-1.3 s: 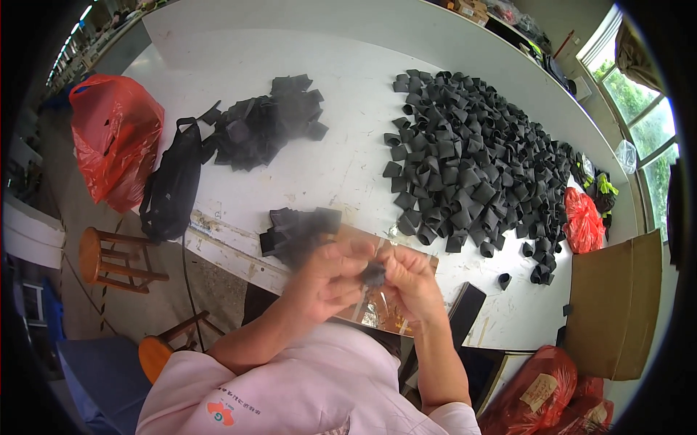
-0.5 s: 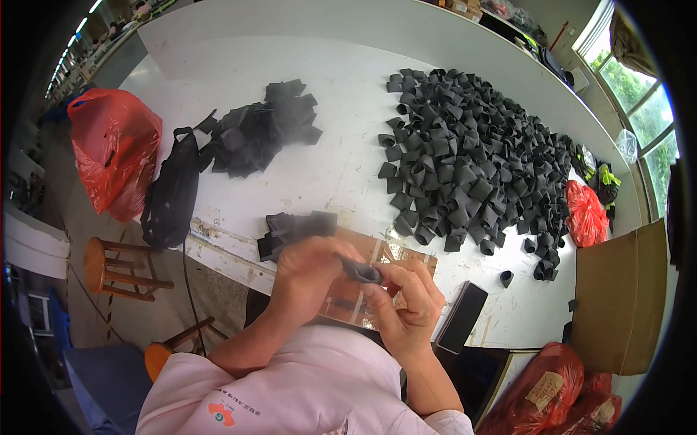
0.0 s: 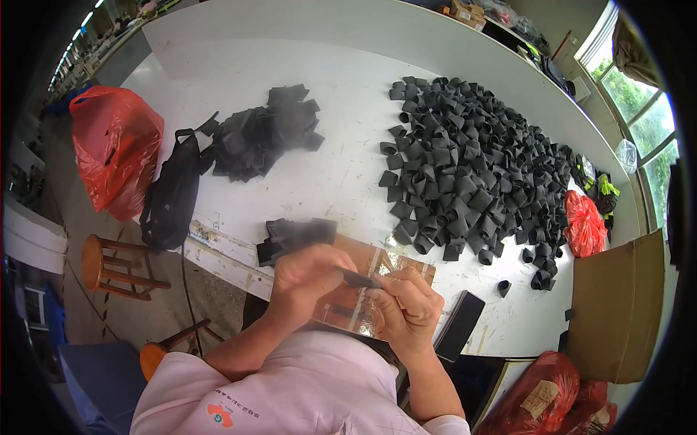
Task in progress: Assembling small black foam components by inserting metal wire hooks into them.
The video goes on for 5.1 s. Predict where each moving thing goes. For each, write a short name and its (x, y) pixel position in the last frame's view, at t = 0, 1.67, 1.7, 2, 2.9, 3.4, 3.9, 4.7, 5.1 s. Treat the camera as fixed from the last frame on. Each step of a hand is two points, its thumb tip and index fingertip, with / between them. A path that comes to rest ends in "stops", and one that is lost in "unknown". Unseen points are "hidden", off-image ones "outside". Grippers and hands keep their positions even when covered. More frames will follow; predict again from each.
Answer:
small black fabric sleeve: hidden (377, 321) (377, 321) (368, 309) (362, 302) (371, 285) (362, 278) (368, 285) (369, 285)
left hand: (345, 277)/(347, 274) (367, 307)/(371, 305) (369, 312)/(373, 312) (359, 307)/(361, 306) (345, 295)/(350, 287) (353, 277)/(360, 260) (340, 263)/(344, 265) (359, 276)/(358, 272) (361, 283)/(358, 278)
right hand: (375, 286)/(380, 283) (385, 303)/(385, 283) (385, 304)/(385, 282) (373, 297)/(392, 281) (374, 303)/(366, 313) (384, 273)/(377, 286) (364, 295)/(384, 273) (375, 289)/(379, 278) (373, 284)/(377, 281)

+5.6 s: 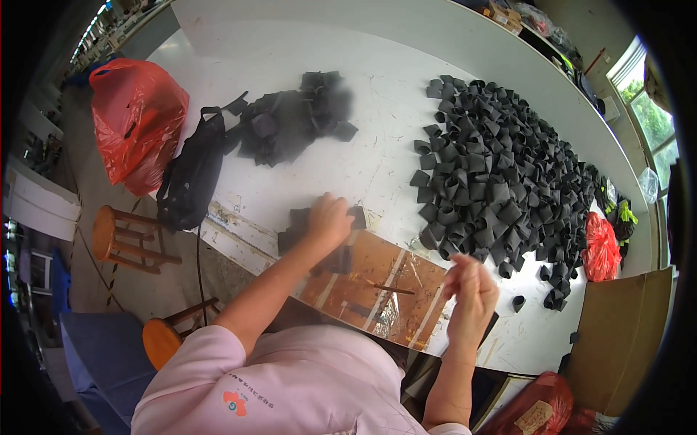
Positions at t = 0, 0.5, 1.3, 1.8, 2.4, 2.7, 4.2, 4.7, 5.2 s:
small black fabric sleeve: (355, 217) (371, 313) (390, 306) (391, 310) (395, 297) (412, 301) hidden hidden hidden
left hand: (347, 217)/(341, 206) (374, 327)/(374, 310) (382, 308)/(382, 302) (384, 312)/(387, 299) (383, 282)/(393, 270) (409, 295)/(412, 288) (355, 257)/(351, 247) (345, 248)/(336, 245) (336, 239)/(328, 242)
right hand: (471, 263)/(452, 258) (386, 307)/(381, 306) (386, 312)/(393, 309) (400, 308)/(399, 303) (410, 280)/(400, 292) (405, 304)/(425, 290) (498, 247)/(469, 244) (390, 297)/(376, 307) (371, 303)/(369, 312)

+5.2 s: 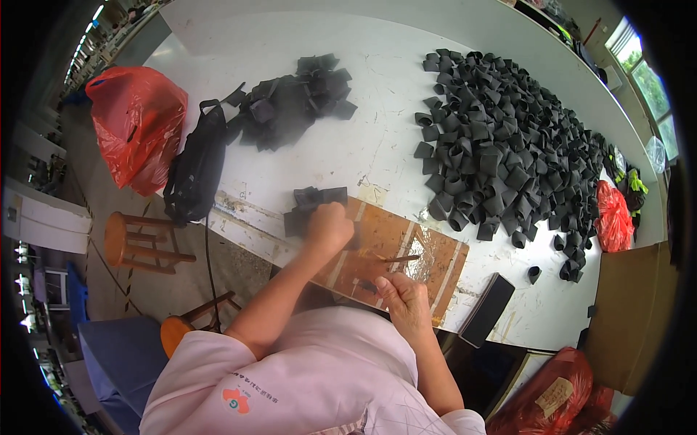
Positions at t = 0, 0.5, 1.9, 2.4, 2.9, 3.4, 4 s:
small black fabric sleeve: (352, 236) (381, 255) (418, 304) (423, 287) (410, 288) (395, 280) (399, 275)
left hand: (342, 218)/(334, 221) (381, 259)/(377, 267) (402, 288)/(412, 290) (410, 288)/(412, 288) (392, 282)/(396, 284) (387, 277)/(386, 277) (385, 275)/(386, 268)
right hand: (380, 277)/(380, 288) (379, 274)/(386, 265) (431, 286)/(425, 287) (420, 276)/(421, 276) (404, 276)/(404, 277) (407, 263)/(423, 256) (407, 281)/(412, 274)

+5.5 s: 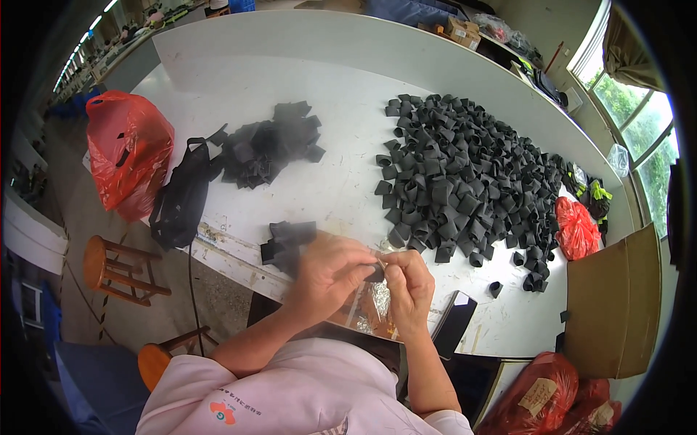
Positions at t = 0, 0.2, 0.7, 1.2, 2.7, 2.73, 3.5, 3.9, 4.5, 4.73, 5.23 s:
small black fabric sleeve: (376, 273) (359, 270) (355, 272) (354, 269) (370, 294) (371, 293) hidden hidden hidden hidden hidden
small black fabric sleeve: (315, 265) (315, 265) (315, 265) (315, 265) (315, 265) (315, 265) (306, 267) (352, 304) (360, 292) (367, 283) (366, 275)
left hand: (366, 269)/(369, 258) (340, 254)/(345, 253) (337, 264)/(343, 264) (334, 259)/(340, 261) (355, 303)/(354, 299) (352, 302)/(351, 298) (321, 262)/(315, 262) (345, 295)/(346, 296) (347, 290)/(349, 282) (345, 278)/(356, 263) (360, 266)/(362, 241)
right hand: (383, 266)/(384, 263) (361, 284)/(374, 266) (368, 273)/(372, 271) (370, 270)/(373, 271) (383, 308)/(380, 302) (386, 304)/(386, 298) (367, 296)/(365, 300) (354, 299)/(356, 295) (374, 290)/(367, 293) (385, 270)/(374, 278) (382, 267)/(385, 262)

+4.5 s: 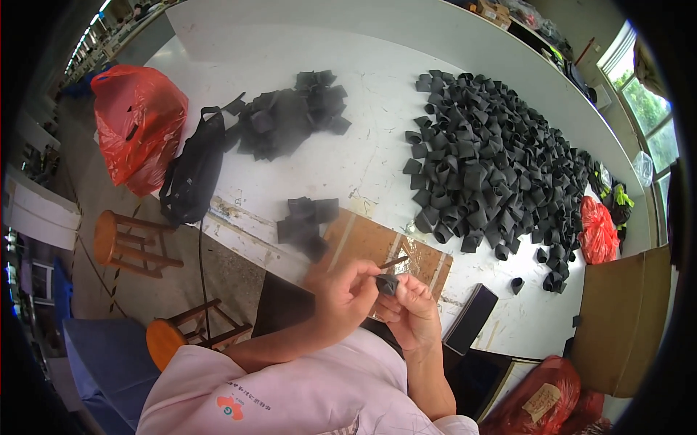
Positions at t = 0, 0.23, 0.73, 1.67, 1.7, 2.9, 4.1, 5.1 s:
small black fabric sleeve: (387, 284) (399, 277) (398, 266) (396, 257) (398, 257) hidden hidden hidden
small black fabric sleeve: hidden hidden hidden hidden hidden hidden (398, 293) (386, 281)
left hand: (373, 280)/(376, 271) (374, 269)/(387, 253) (392, 257)/(396, 229) (368, 243)/(375, 241) (372, 245)/(377, 243) (290, 200)/(282, 197) (381, 287)/(385, 275) (378, 283)/(383, 272)
right hand: (403, 282)/(395, 285) (419, 264)/(405, 271) (414, 258)/(417, 252) (398, 273)/(410, 258) (399, 273)/(410, 258) (474, 234)/(452, 236) (407, 280)/(400, 288) (391, 285)/(387, 282)

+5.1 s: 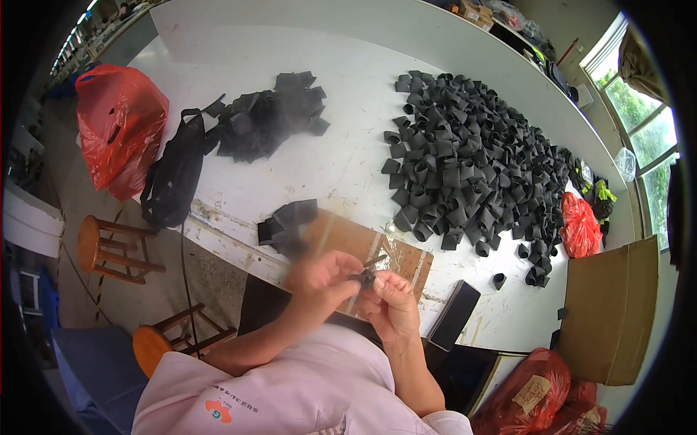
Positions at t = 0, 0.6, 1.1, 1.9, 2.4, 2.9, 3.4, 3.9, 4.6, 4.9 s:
small black fabric sleeve: (366, 279) (373, 266) (368, 259) (391, 261) (382, 261) (389, 256) hidden hidden hidden hidden
small black fabric sleeve: hidden hidden hidden hidden hidden hidden hidden hidden (307, 246) (365, 326)
left hand: (359, 282)/(363, 271) (362, 259)/(369, 245) (349, 246)/(354, 244) (381, 255)/(384, 252) (372, 259)/(372, 256) (377, 259)/(382, 250) (299, 207)/(293, 204) (293, 194)/(290, 194) (289, 230)/(287, 234) (361, 305)/(356, 303)
right hand: (372, 283)/(367, 281) (385, 252)/(378, 264) (367, 275)/(384, 258) (381, 270)/(383, 256) (379, 265)/(386, 262) (381, 262)/(397, 269) (463, 296)/(486, 299) (438, 310)/(477, 316) (442, 308)/(483, 311) (374, 322)/(377, 303)

